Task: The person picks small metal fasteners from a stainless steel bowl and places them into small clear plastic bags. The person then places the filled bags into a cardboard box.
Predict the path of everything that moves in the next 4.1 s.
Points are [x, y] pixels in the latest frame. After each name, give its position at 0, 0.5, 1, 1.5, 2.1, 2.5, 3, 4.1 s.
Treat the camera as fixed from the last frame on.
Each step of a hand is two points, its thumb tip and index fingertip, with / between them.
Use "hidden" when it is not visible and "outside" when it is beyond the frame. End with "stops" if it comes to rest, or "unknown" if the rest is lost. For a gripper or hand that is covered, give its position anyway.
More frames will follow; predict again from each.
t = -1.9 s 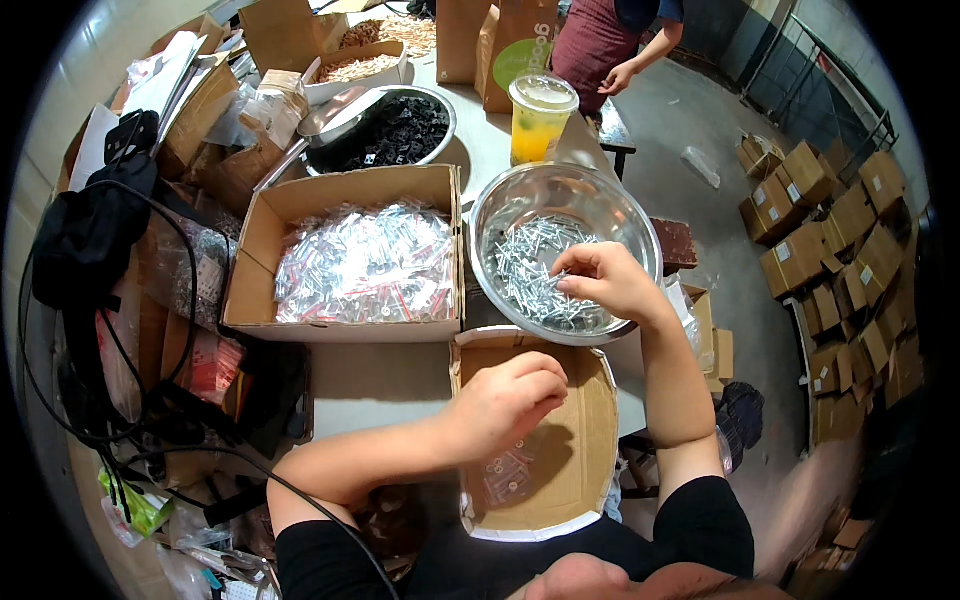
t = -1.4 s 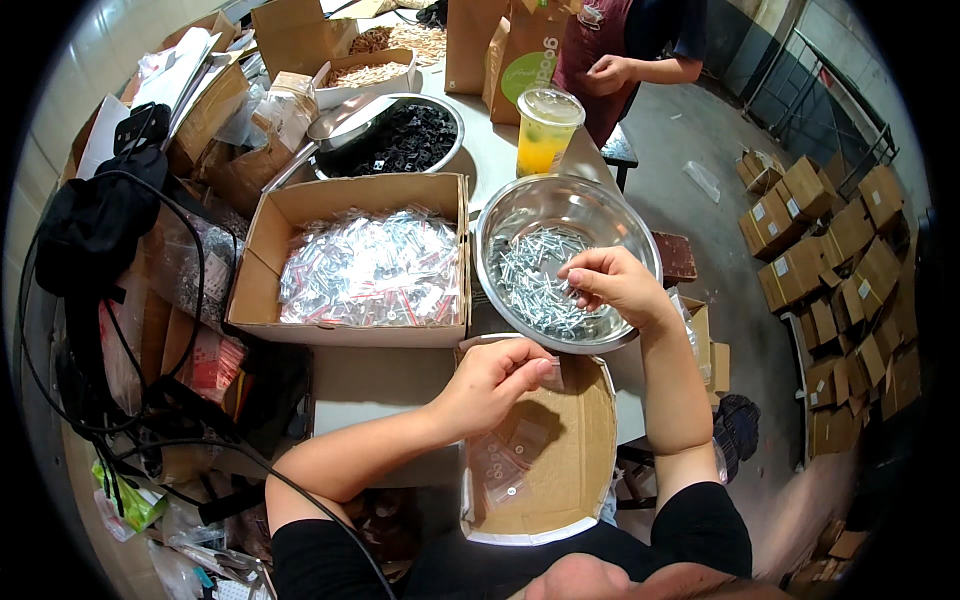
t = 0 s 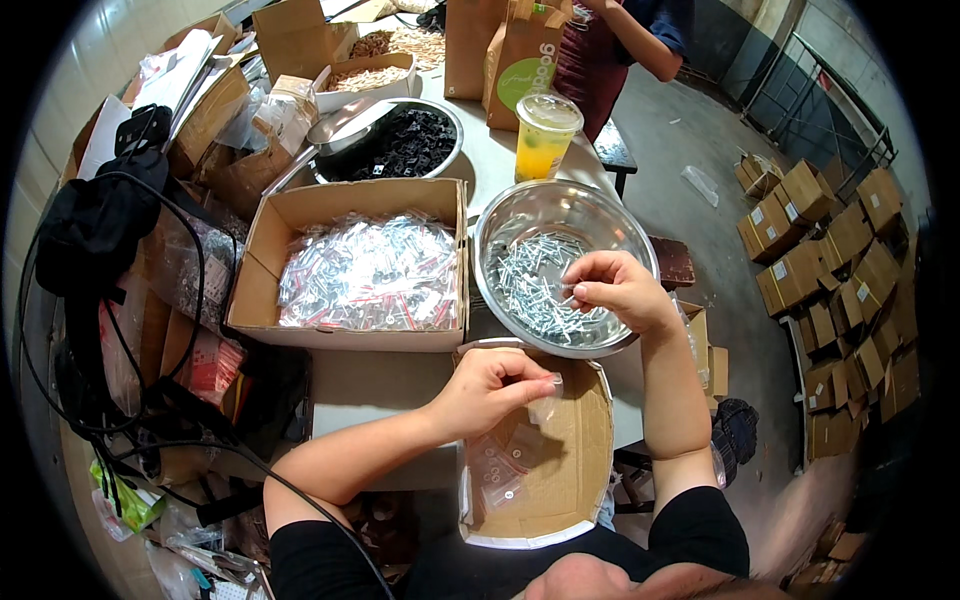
small clear zip bag: [545, 399] [539, 386] [529, 393] [526, 393] [521, 394] [527, 369] [536, 372] hidden
pinch of silver screws: [570, 289] [552, 377] [531, 392] [529, 391] [521, 394] [527, 369] hidden hidden
left hand: [548, 386]/[549, 379] [548, 391]/[529, 393] [559, 412]/[554, 386] [560, 419]/[560, 386] [560, 425]/[549, 393] [545, 376]/[529, 342] [530, 358]/[523, 355] [534, 448]/[539, 432]
right hand: [575, 295]/[568, 282] [568, 372]/[555, 363] [549, 390]/[534, 375] [545, 400]/[531, 381] [540, 406]/[534, 384] [548, 375]/[557, 364] [546, 369]/[551, 356] [564, 316]/[557, 303]

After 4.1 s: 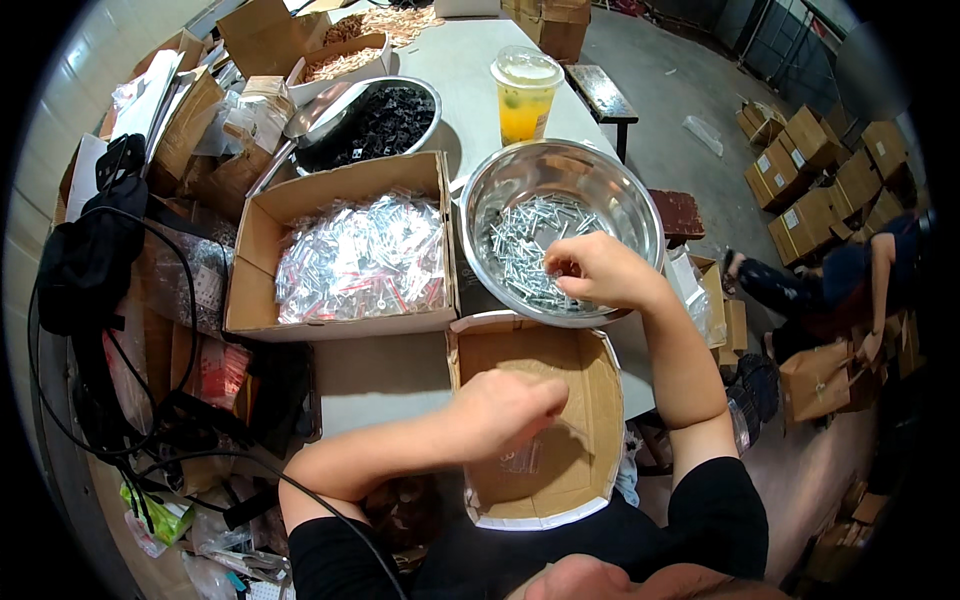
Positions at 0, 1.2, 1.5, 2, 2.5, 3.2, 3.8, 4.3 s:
small clear zip bag: [567, 430] [553, 380] [548, 381] [532, 400] [554, 390] [534, 383] [525, 384] [534, 381]
left hand: [543, 423]/[547, 406] [547, 358]/[543, 359] [546, 356]/[539, 360] [547, 364]/[538, 364] [555, 364]/[544, 366] [542, 359]/[564, 343] [529, 356]/[547, 341] [535, 350]/[543, 341]
right hand: [565, 282]/[556, 269] [572, 249]/[563, 240] [566, 260]/[564, 252] [544, 268]/[540, 261] [561, 265]/[548, 251] [566, 260]/[547, 252] [561, 270]/[544, 262] [554, 273]/[544, 264]

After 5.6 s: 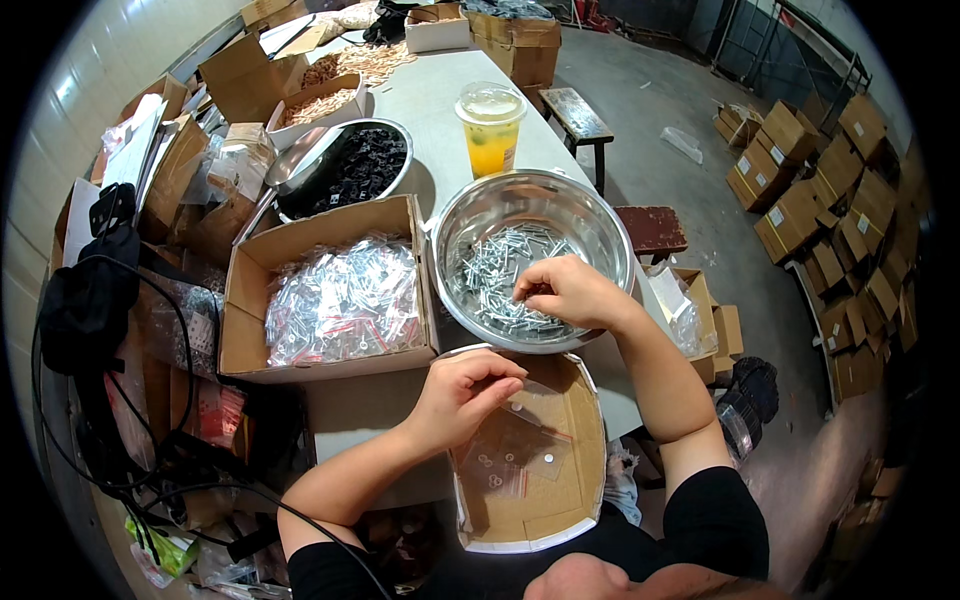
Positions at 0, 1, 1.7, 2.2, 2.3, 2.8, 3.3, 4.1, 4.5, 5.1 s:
small clear zip bag: [521, 400] [510, 352] [507, 364] [506, 378] [500, 373] [498, 374] [499, 372] [502, 382] [498, 389] [500, 393]
pinch of silver screws: [521, 298] [541, 353] [536, 371] [521, 380] [524, 373] [527, 381] [531, 380] [510, 371] [495, 389] [500, 393]
left hand: [520, 382]/[513, 381] [488, 350]/[494, 341] [496, 356]/[485, 350] [493, 370]/[480, 366] [495, 366]/[493, 357] [491, 359]/[486, 361] [489, 369]/[483, 368] [533, 405]/[525, 373] [537, 411]/[533, 383] [542, 414]/[536, 385]
right hand: [530, 303]/[520, 296] [542, 331]/[530, 329] [527, 374]/[501, 353] [513, 374]/[512, 375] [516, 364]/[514, 367] [520, 371]/[518, 374] [522, 367]/[519, 369] [524, 376]/[508, 359] [522, 395]/[508, 380] [517, 401]/[495, 380]

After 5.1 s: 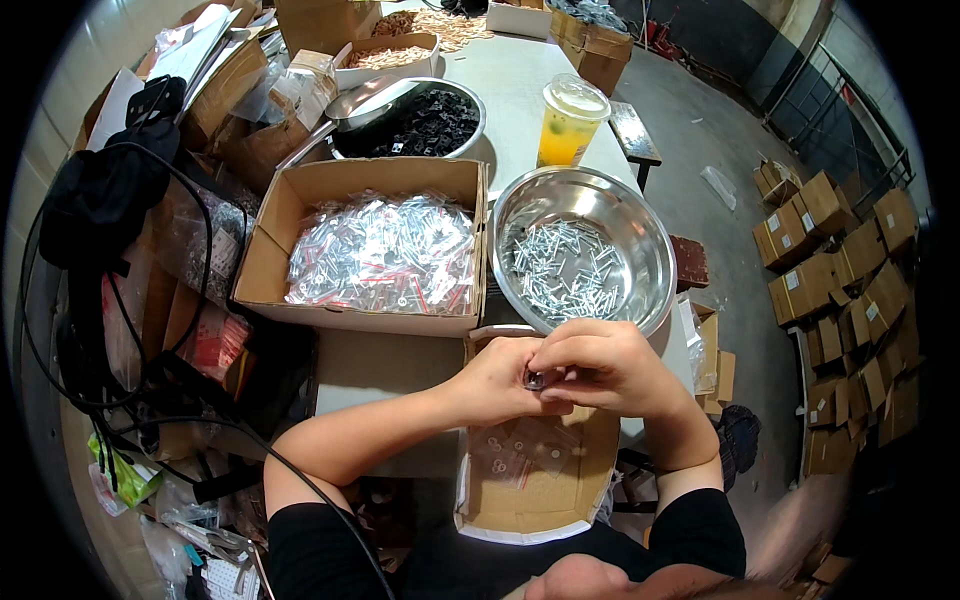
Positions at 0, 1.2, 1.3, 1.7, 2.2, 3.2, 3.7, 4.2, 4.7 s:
small clear zip bag: [534, 379] [529, 389] [529, 380] [546, 355] [533, 364] hidden hidden hidden hidden
small clear zip bag: [555, 451] [555, 451] [555, 451] [555, 451] [555, 451] [548, 418] [544, 400] [544, 409] [561, 411]
pinch of silver screws: [534, 379] [529, 389] [529, 380] [546, 359] [534, 373] hidden hidden hidden hidden
left hand: [567, 409]/[566, 379] [561, 426]/[558, 392] [562, 412]/[559, 378] [541, 343]/[534, 344] [532, 332]/[525, 346] [529, 465]/[549, 446] [547, 403]/[543, 397] [547, 399]/[560, 395] [555, 402]/[561, 392]
right hand: [553, 390]/[540, 365] [546, 395]/[541, 376] [548, 386]/[544, 370] [559, 352]/[560, 344] [549, 349]/[553, 354] [574, 322]/[566, 310] [580, 296]/[579, 289] [582, 293]/[573, 292] [592, 295]/[584, 288]

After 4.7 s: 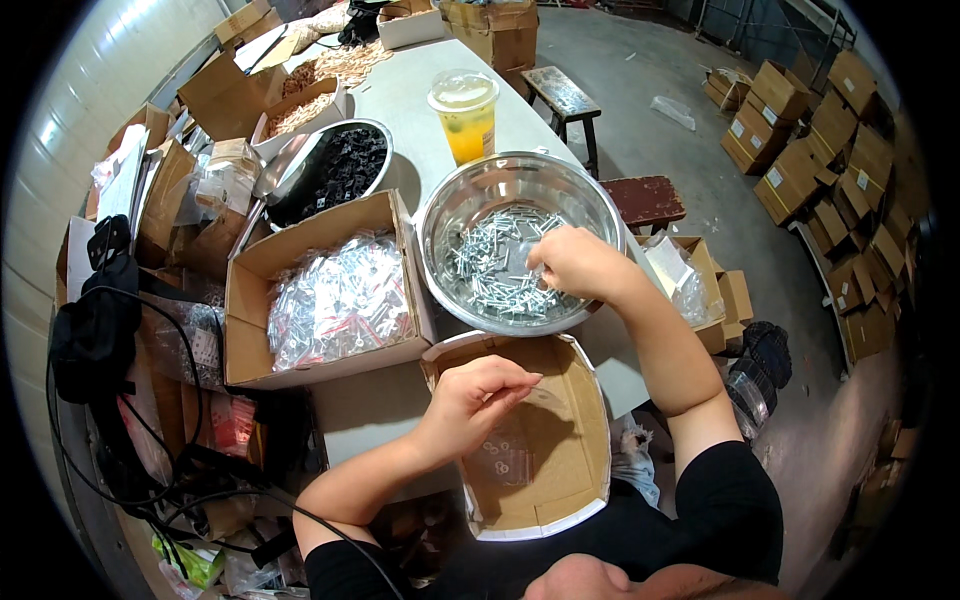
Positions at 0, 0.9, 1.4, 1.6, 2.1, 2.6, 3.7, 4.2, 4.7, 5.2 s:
small clear zip bag: [537, 399] [513, 429] [512, 415] [518, 389] [516, 391] [517, 381] [492, 371] [483, 373] [468, 357] [478, 375]
pinch of silver screws: [535, 271] [534, 266] [557, 269] [549, 280] [548, 287] [544, 294] [493, 365] [487, 372] [473, 355] [486, 374]
single silver screw: hidden hidden hidden hidden hidden hidden hidden hidden [526, 278] [478, 369]
left hand: [529, 391]/[533, 380] [521, 391]/[511, 401] [509, 383]/[507, 386] [524, 371]/[516, 377] [525, 369]/[515, 378] [524, 383]/[513, 387] [532, 388]/[532, 365] [521, 371]/[512, 383] [498, 341]/[495, 368] [531, 395]/[522, 373]
right hand: [548, 273]/[538, 268] [534, 266]/[531, 263] [564, 262]/[558, 259] [560, 278]/[560, 278] [556, 285]/[560, 282] [556, 294]/[555, 290] [515, 354]/[507, 347] [527, 296]/[511, 274] [534, 280]/[534, 268] [499, 373]/[490, 361]

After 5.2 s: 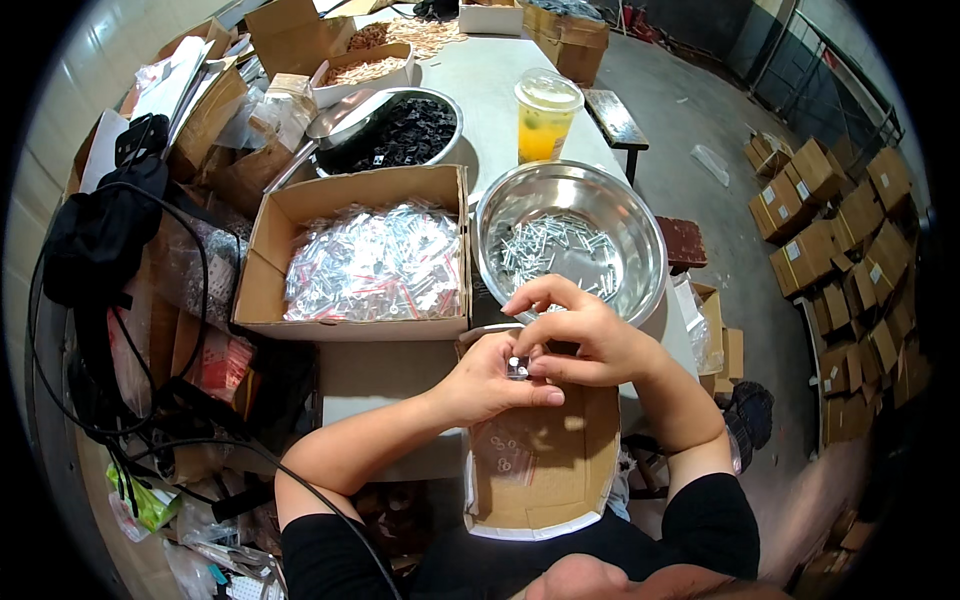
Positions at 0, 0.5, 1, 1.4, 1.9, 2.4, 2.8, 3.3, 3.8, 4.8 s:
small clear zip bag: [518, 367] [541, 344] [520, 337] hidden hidden hidden hidden hidden hidden hidden
small clear zip bag: hidden hidden hidden hidden hidden [562, 384] [531, 397] [553, 360] [541, 350] [541, 362]
pinch of silver screws: [518, 369] [541, 347] [515, 340] hidden hidden hidden hidden hidden hidden hidden
pinch of silver screws: hidden hidden hidden hidden [564, 293] [566, 282] [569, 283] [572, 299] [556, 365] [563, 375]
left hand: [559, 398]/[552, 375] [536, 347]/[529, 337] [494, 330]/[483, 331] [506, 463]/[527, 443] [529, 469]/[538, 456] [554, 385]/[561, 377] [547, 380]/[534, 376] [540, 354]/[524, 355] [529, 345]/[531, 335] [540, 360]/[516, 365]
right hand: [536, 370]/[531, 357] [554, 351]/[558, 339] [560, 346]/[567, 335] [570, 315]/[557, 281] [571, 301]/[562, 287] [574, 284]/[566, 279] [576, 287]/[569, 277] [575, 303]/[570, 292] [556, 355]/[552, 348] [560, 366]/[553, 364]

